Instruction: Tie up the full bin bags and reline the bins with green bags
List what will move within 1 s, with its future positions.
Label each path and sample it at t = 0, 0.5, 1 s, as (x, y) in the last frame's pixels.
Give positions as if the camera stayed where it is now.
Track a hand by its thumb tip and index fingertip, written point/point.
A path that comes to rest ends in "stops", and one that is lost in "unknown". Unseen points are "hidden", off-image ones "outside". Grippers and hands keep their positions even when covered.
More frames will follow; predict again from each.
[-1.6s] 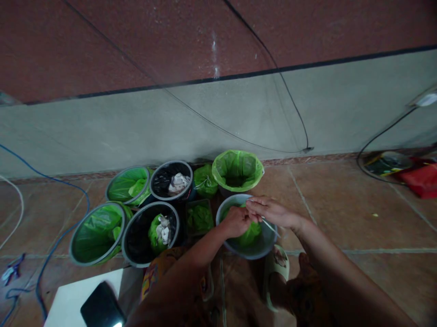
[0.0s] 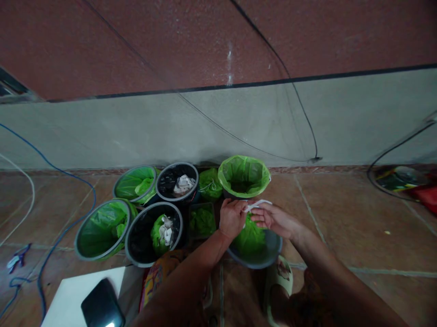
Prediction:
right hand: (255, 204)/(248, 207) (248, 209)/(248, 210) (249, 207)/(248, 213)

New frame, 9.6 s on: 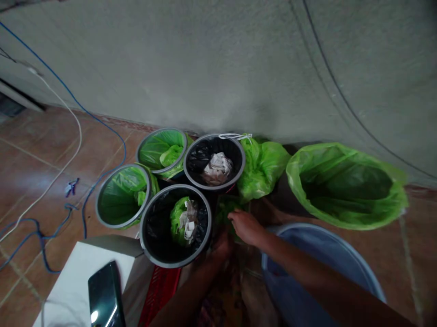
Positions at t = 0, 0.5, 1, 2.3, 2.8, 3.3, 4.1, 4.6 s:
empty green bin liner: (229, 216) (224, 215) (234, 208) (265, 189) outside hidden hidden outside
right hand: (237, 227)/(232, 230) (229, 217)/(225, 219) (245, 200)/(245, 198) (290, 169)/(291, 168) unknown

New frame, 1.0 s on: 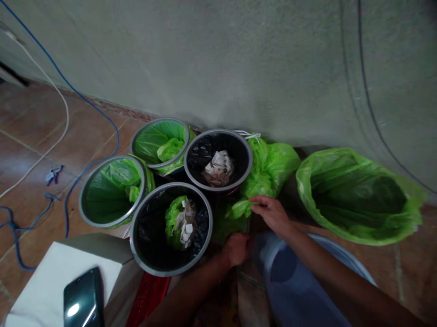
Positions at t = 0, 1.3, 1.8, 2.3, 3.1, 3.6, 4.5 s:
empty green bin liner: (238, 212) (284, 197) outside hidden hidden outside outside
left hand: (251, 242)/(253, 244) (236, 226)/(234, 208) (235, 225)/(237, 218) (294, 262)/(299, 225) (371, 326)/(390, 314) (274, 245)/(276, 236) unknown
right hand: (250, 204)/(249, 201) (319, 177)/(320, 175) unknown

